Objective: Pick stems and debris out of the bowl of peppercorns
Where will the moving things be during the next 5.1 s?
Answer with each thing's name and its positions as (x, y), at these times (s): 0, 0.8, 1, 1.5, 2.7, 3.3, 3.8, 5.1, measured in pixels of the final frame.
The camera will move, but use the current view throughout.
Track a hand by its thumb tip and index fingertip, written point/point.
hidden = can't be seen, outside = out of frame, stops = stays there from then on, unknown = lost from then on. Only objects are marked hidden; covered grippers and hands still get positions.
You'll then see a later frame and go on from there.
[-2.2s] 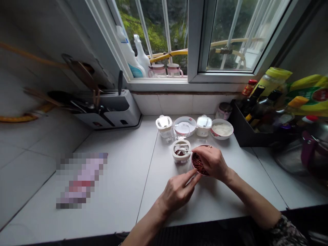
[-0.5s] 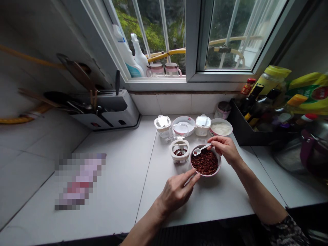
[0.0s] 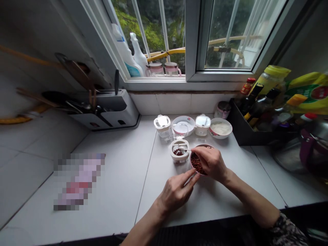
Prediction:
small white plastic spoon: (187, 151) (200, 155) (202, 153) (201, 153) (200, 154) (192, 145) (205, 152) (201, 155)
right hand: (198, 154)/(189, 153) (208, 147)/(204, 150) (210, 145)/(205, 147) (209, 146)/(205, 148) (208, 147)/(204, 149) (204, 142)/(200, 142) (212, 144)/(207, 148) (209, 147)/(205, 149)

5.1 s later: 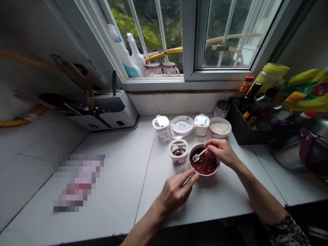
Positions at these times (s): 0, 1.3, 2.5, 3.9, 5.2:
small white plastic spoon: (200, 154) (204, 150) (200, 148) (200, 157) (190, 146)
right hand: (208, 146)/(204, 148) (211, 143)/(207, 145) (207, 141)/(205, 141) (206, 148)/(203, 153) (202, 144)/(198, 143)

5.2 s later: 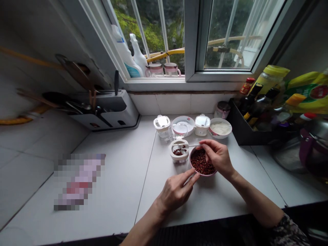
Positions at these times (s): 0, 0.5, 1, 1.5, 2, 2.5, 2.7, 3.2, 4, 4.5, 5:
small white plastic spoon: (191, 146) (201, 146) (198, 155) (200, 154) (202, 152) (202, 150) (202, 149) (190, 145) (199, 156) (202, 156) (199, 156)
right hand: (203, 144)/(199, 143) (211, 142)/(206, 143) (205, 149)/(201, 152) (207, 147)/(202, 149) (209, 146)/(203, 148) (209, 143)/(206, 145) (209, 142)/(207, 144) (199, 143)/(194, 143) (204, 145)/(200, 149) (206, 146)/(204, 149) (205, 148)/(201, 151)

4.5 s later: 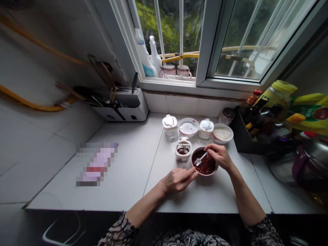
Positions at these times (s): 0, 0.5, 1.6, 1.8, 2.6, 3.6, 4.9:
small white plastic spoon: (202, 158) (200, 157) (189, 151) (199, 147) (203, 154) (195, 147) (202, 157)
right hand: (207, 150)/(204, 152) (206, 151)/(202, 153) (198, 153)/(192, 153) (210, 147)/(205, 146) (210, 148)/(207, 149) (208, 149)/(202, 148) (209, 151)/(205, 154)

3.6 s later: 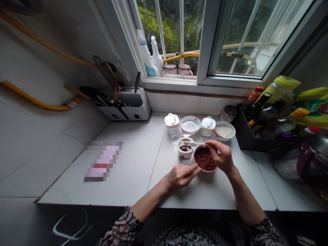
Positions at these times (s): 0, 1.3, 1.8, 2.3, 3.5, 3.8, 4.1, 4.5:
small white plastic spoon: (197, 144) (204, 154) (204, 153) (205, 153) (205, 151) (202, 156) (203, 155) (204, 152)
right hand: (210, 146)/(204, 145) (212, 149)/(207, 151) (212, 148)/(208, 150) (212, 148)/(208, 150) (213, 145)/(210, 147) (209, 149)/(205, 152) (209, 148)/(206, 150) (211, 145)/(209, 147)

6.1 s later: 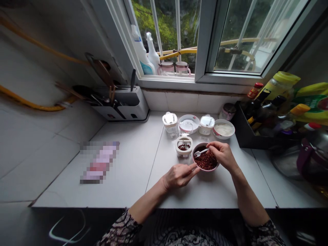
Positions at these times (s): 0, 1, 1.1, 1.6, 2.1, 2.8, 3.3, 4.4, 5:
small white plastic spoon: (202, 152) (189, 147) (189, 147) (203, 153) (202, 153) (204, 150) (194, 143) (201, 152) (202, 152)
right hand: (209, 146)/(206, 149) (198, 149)/(191, 149) (199, 151)/(191, 150) (209, 147)/(205, 150) (208, 146)/(205, 149) (212, 143)/(209, 145) (204, 143)/(200, 142) (208, 146)/(204, 148) (209, 145)/(207, 147)

